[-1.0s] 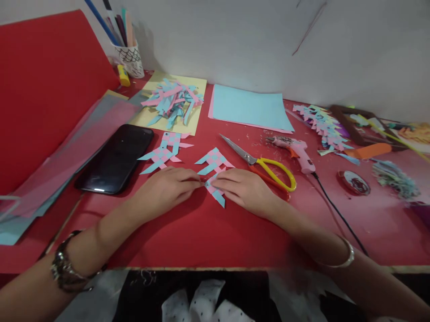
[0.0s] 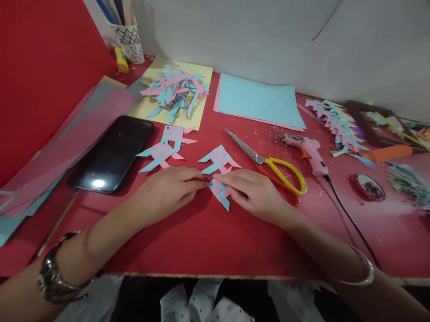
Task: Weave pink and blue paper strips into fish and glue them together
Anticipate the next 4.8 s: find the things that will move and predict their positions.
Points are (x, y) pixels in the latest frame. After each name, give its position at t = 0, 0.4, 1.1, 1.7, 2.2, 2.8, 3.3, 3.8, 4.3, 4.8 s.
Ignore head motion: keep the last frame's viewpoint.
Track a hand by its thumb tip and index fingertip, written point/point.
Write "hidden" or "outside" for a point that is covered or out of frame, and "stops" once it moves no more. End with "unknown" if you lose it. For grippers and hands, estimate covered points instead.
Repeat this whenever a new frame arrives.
woven pink and blue paper fish: (220, 190) (219, 189) (219, 189) (221, 177) (154, 126) (159, 127) (168, 134) (183, 144) (179, 143) (179, 143)
woven pink and blue paper fish: (220, 159) (220, 159) (220, 159) (220, 159) (220, 159) (220, 159) (220, 159) (221, 171) (223, 186) (226, 201)
left hand: (193, 186)/(205, 188) (194, 184)/(204, 186) (192, 181)/(198, 184) (187, 165)/(186, 176) (142, 129)/(147, 136) (133, 132)/(117, 110) (153, 140)/(138, 120) (189, 164)/(193, 148) (227, 231)/(224, 198) (224, 242)/(227, 218)
right hand: (229, 187)/(211, 183) (225, 189)/(210, 187) (225, 198)/(214, 174) (229, 168)/(220, 155) (221, 165)/(213, 162) (183, 147)/(181, 146) (197, 138)/(195, 143) (231, 170)/(230, 176) (234, 167)/(232, 171) (232, 177)/(229, 183)

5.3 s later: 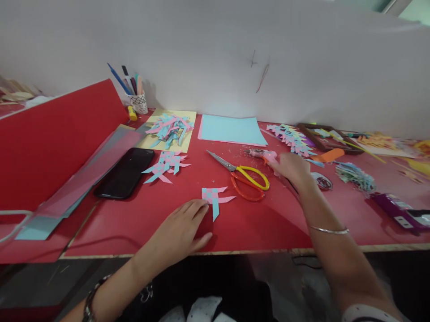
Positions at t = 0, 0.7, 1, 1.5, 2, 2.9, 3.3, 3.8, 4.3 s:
pink hot glue gun: (268, 157) (275, 148) (278, 145) (274, 144) (235, 165) (228, 172) (228, 172) (230, 169) (277, 155)
left hand: (208, 230)/(211, 209) (212, 182)/(212, 183) (212, 181)/(211, 184) (207, 178)/(205, 181) (173, 159)/(172, 162) (182, 166)/(181, 168) (182, 167)/(181, 169) (183, 169)/(182, 171) (192, 177)/(190, 181)

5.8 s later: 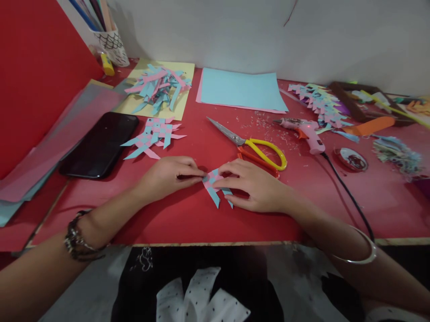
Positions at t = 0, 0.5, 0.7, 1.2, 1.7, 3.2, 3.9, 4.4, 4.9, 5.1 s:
woven pink and blue paper fish: (161, 131) (161, 131) (161, 131) (161, 131) (161, 131) (161, 131) (161, 131) (161, 131) (161, 131) (178, 130)
woven pink and blue paper fish: (214, 182) (214, 182) (213, 182) (214, 181) (214, 182) (219, 189) (204, 158) (160, 111) (197, 133) (202, 130)
woven pink and blue paper fish: (143, 142) (143, 142) (143, 142) (143, 142) (143, 142) (143, 142) (143, 142) (143, 142) (138, 133) (168, 147)
left hand: (203, 177)/(206, 179) (199, 177)/(202, 178) (198, 177)/(201, 178) (197, 177)/(200, 182) (197, 178)/(203, 179) (212, 189)/(209, 180) (196, 162)/(199, 147) (169, 132)/(162, 114) (173, 153)/(173, 140) (181, 151)/(186, 140)

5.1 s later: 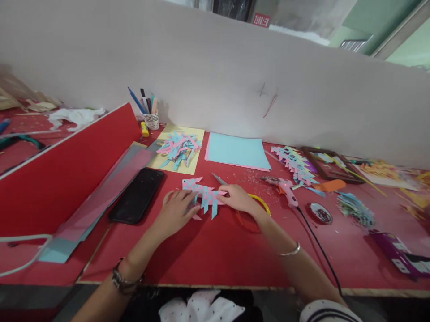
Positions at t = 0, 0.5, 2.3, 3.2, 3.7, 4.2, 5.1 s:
pink hot glue gun: (284, 187) (284, 187) (283, 185) (243, 181) stops
left hand: (193, 203)/(196, 193) (185, 184)/(190, 178) (204, 187)/(197, 195) (202, 184)/(199, 195) stops
right hand: (218, 196)/(221, 200) (215, 195)/(213, 189) (285, 195)/(284, 192) (235, 192)/(247, 197) stops

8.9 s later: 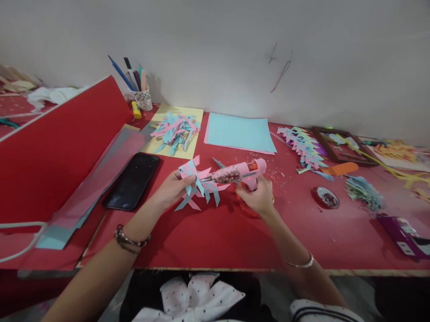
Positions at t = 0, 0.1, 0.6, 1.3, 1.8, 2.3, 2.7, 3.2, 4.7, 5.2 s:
pink hot glue gun: (241, 173) (241, 173) (240, 174) (240, 174) (240, 175) (238, 177) (278, 162) (280, 171) stops
woven pink and blue paper fish: (189, 171) (190, 171) (188, 171) (188, 171) (188, 172) (185, 170) (180, 163) (170, 158) hidden (171, 159)
woven pink and blue paper fish: (187, 199) (187, 199) (187, 199) (187, 199) (187, 199) (187, 199) (187, 199) (187, 199) (182, 196) (195, 218)
left hand: (202, 177)/(195, 179) (202, 177)/(194, 180) (199, 176)/(192, 180) (198, 178)/(194, 178) (197, 179)/(195, 179) (197, 176)/(188, 179) (191, 166)/(178, 173) (183, 161)/(180, 164) unknown
right hand: (241, 184)/(251, 188) (241, 184)/(251, 189) (241, 185)/(250, 190) (241, 185)/(250, 191) (240, 186)/(250, 191) (239, 188)/(250, 192) (271, 173)/(278, 175) (245, 175)/(246, 177) (190, 212)/(189, 198) (199, 216)/(202, 206)

